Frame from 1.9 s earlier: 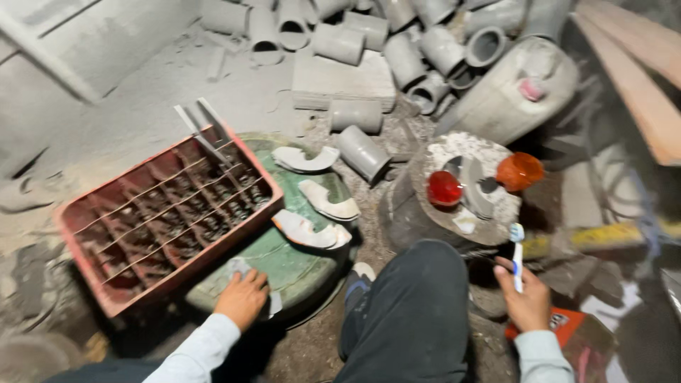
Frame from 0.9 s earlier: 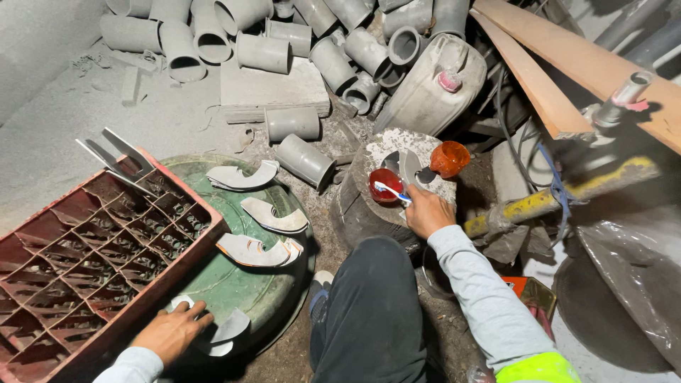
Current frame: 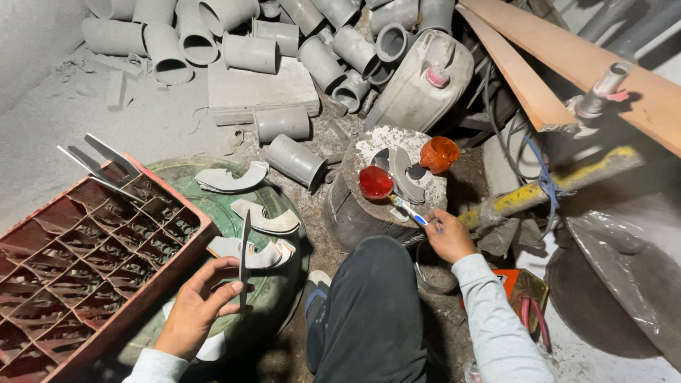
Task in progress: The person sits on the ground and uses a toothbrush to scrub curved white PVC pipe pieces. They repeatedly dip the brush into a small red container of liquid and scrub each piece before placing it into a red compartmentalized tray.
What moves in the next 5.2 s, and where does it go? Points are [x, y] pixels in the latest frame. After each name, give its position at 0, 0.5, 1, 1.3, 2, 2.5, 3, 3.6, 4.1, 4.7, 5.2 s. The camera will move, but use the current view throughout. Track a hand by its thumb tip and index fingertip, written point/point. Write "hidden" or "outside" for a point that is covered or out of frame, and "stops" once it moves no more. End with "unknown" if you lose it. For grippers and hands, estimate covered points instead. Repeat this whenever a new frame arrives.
white and blue toothbrush: [416, 216] [409, 205] [354, 240] [338, 248] [350, 232] [359, 238] [356, 231] [306, 259] [297, 251] [333, 214] [361, 218]
flat curved gray plastic piece: [244, 259] [264, 264] [276, 273] [271, 273] [267, 269] [251, 264] [247, 263] [255, 262] [257, 259] [252, 256] [288, 283]
left hand: [238, 286]/[239, 266] [248, 277]/[260, 260] [253, 292]/[283, 271] [249, 293]/[280, 269] [242, 294]/[273, 269] [227, 286]/[252, 264] [223, 288]/[247, 263] [226, 280]/[255, 265] [235, 282]/[256, 266] [230, 287]/[251, 267] [272, 305]/[278, 282]
right hand: [429, 224]/[428, 220] [423, 224]/[418, 214] [362, 257]/[359, 241] [349, 261]/[344, 247] [363, 242]/[358, 226] [374, 244]/[365, 232] [365, 242]/[360, 227] [328, 267]/[316, 254] [320, 262]/[312, 250] [346, 229]/[343, 214] [368, 250]/[362, 240]

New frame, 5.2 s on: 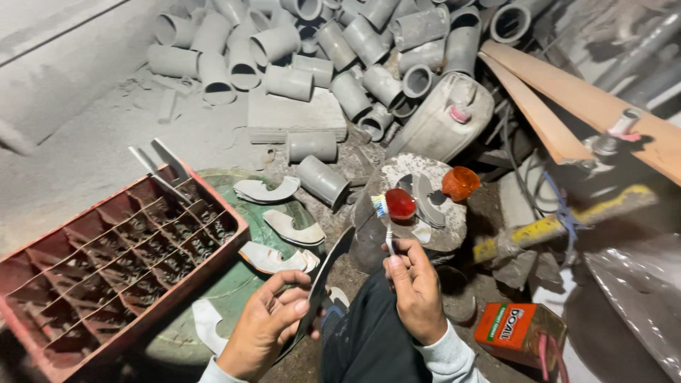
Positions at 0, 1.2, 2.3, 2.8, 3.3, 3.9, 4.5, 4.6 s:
white and blue toothbrush: [388, 232] [357, 286] [394, 244] [381, 252] [382, 252] [342, 290] [380, 242] [401, 224]
flat curved gray plastic piece: [319, 285] [316, 279] [328, 298] [321, 295] [317, 289] [311, 273] [314, 282] [322, 286]
left hand: [304, 303]/[309, 284] [285, 309]/[287, 268] [287, 313]/[299, 277] [284, 313]/[295, 276] [286, 318]/[291, 273] [290, 300]/[281, 255] [295, 306]/[285, 281] [294, 308]/[290, 274]
right hand: [394, 261]/[388, 252] [393, 293]/[373, 275] [415, 256]/[399, 240] [407, 272]/[389, 251] [405, 270]/[390, 249] [376, 302]/[359, 279] [396, 251]/[387, 237] [417, 239]/[412, 223]

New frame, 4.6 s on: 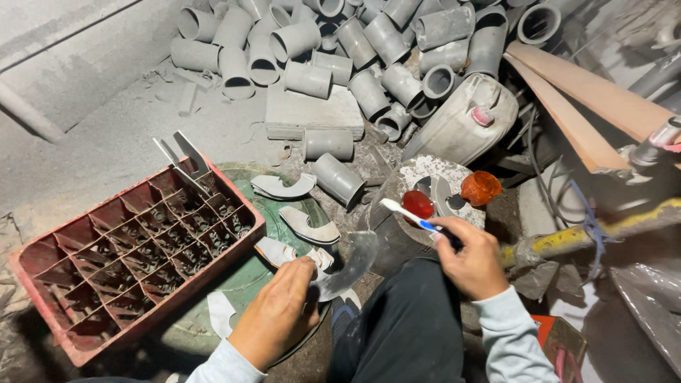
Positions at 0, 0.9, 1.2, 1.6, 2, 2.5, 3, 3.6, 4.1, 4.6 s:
white and blue toothbrush: [422, 223] [371, 273] [362, 278] [375, 305] [438, 207] [436, 215] [460, 246] [373, 252] [377, 246] [386, 261]
flat curved gray plastic piece: [340, 281] [325, 250] [322, 254] [361, 319] [330, 304] [298, 268] [301, 266] [316, 276] [322, 286] [316, 284]
left hand: [312, 301]/[310, 267] [331, 296]/[314, 257] [329, 306]/[311, 252] [319, 338]/[339, 298] [307, 342]/[311, 315] [294, 291]/[298, 280] [295, 288]/[302, 279] [304, 296]/[331, 289] [309, 305]/[334, 298] [302, 302]/[330, 296]
right hand: [438, 239]/[433, 222] [341, 306]/[338, 276] [343, 303]/[342, 280] [399, 324]/[384, 297] [438, 218]/[440, 200] [449, 224]/[448, 213] [471, 253]/[473, 238] [388, 261]/[383, 249] [391, 257]/[383, 245] [405, 268]/[396, 256]

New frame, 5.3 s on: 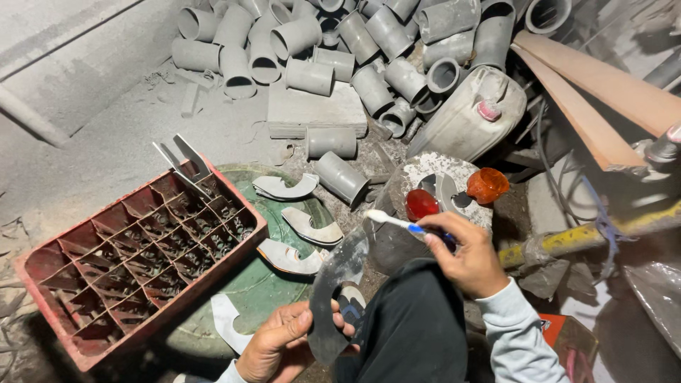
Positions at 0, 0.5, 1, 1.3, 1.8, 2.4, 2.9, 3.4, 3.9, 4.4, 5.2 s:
white and blue toothbrush: [412, 228] [391, 260] [402, 262] [406, 261] [418, 251] [398, 268] [428, 248] [405, 288] [398, 276] [387, 277] [412, 255]
flat curved gray plastic piece: [323, 295] [320, 290] [325, 297] [335, 303] [338, 308] [339, 309] [337, 305] [327, 294] [331, 300] [336, 305] [331, 306]
left hand: [306, 312]/[334, 305] [305, 306]/[335, 300] [311, 311]/[338, 305] [320, 317]/[346, 314] [325, 322]/[351, 317] [326, 324]/[352, 320] [322, 320]/[349, 318] [310, 311]/[340, 304] [317, 314]/[343, 309] [322, 321]/[351, 315] [320, 323]/[347, 315]
right hand: [425, 238]/[418, 224] [415, 271]/[406, 258] [417, 272]/[411, 259] [423, 270]/[416, 256] [431, 260]/[423, 248] [422, 275]/[408, 260] [440, 256]/[434, 244] [427, 295]/[417, 280] [420, 285]/[409, 271] [416, 286]/[402, 272] [431, 265]/[424, 254]

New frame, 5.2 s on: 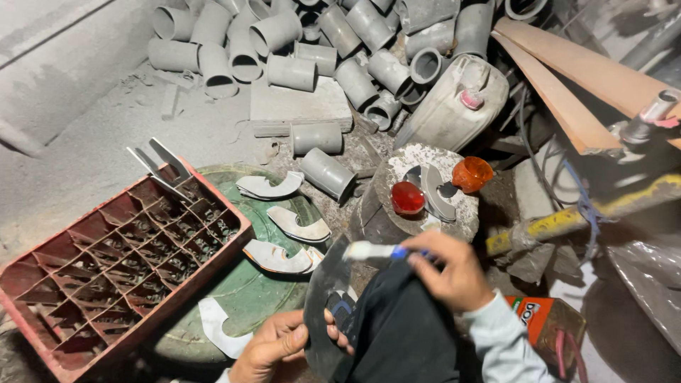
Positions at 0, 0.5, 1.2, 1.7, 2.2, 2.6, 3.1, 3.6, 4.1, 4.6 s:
white and blue toothbrush: [396, 252] [434, 202] [441, 218] [438, 242] [380, 268] [398, 244] [381, 256] [377, 270] [392, 243] [384, 239]
flat curved gray plastic piece: [314, 309] [309, 268] [314, 265] [323, 260] [330, 254] [330, 256] [332, 258] [324, 250] [326, 257] [305, 256]
left hand: [303, 327]/[331, 317] [280, 291]/[290, 277] [286, 281]/[299, 268] [298, 271]/[305, 264] [306, 270]/[305, 263] [308, 278]/[306, 271] [310, 277]/[308, 270] [293, 272]/[303, 256] [294, 283]/[303, 268] [272, 279]/[288, 258]
right hand: [415, 262]/[408, 250] [450, 215]/[447, 202] [457, 226]/[453, 215] [446, 249]/[442, 240] [407, 268]/[402, 256] [407, 259]/[400, 246] [404, 264]/[398, 250] [402, 274]/[396, 260] [403, 259]/[399, 245] [401, 250]/[398, 236]

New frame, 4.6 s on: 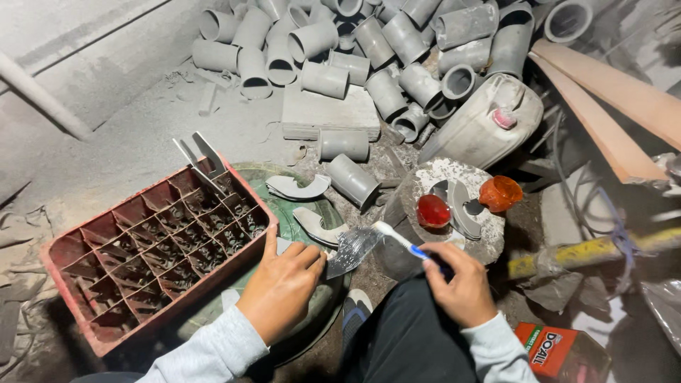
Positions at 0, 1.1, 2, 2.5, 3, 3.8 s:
white and blue toothbrush: [413, 249] [349, 220] [368, 200] [368, 208] [363, 213] [355, 212]
flat curved gray plastic piece: [337, 259] [295, 212] [230, 145] [214, 157] [213, 169] [215, 161]
left hand: [303, 278]/[319, 258] [268, 251]/[283, 224] [243, 173]/[231, 163] [233, 182]/[223, 170] [231, 189]/[215, 180] [257, 192]/[243, 183]
right hand: [429, 262]/[427, 247] [373, 222]/[366, 211] [379, 211]/[378, 200] [378, 217]/[375, 206] [374, 222]/[371, 212] [367, 224]/[363, 214]

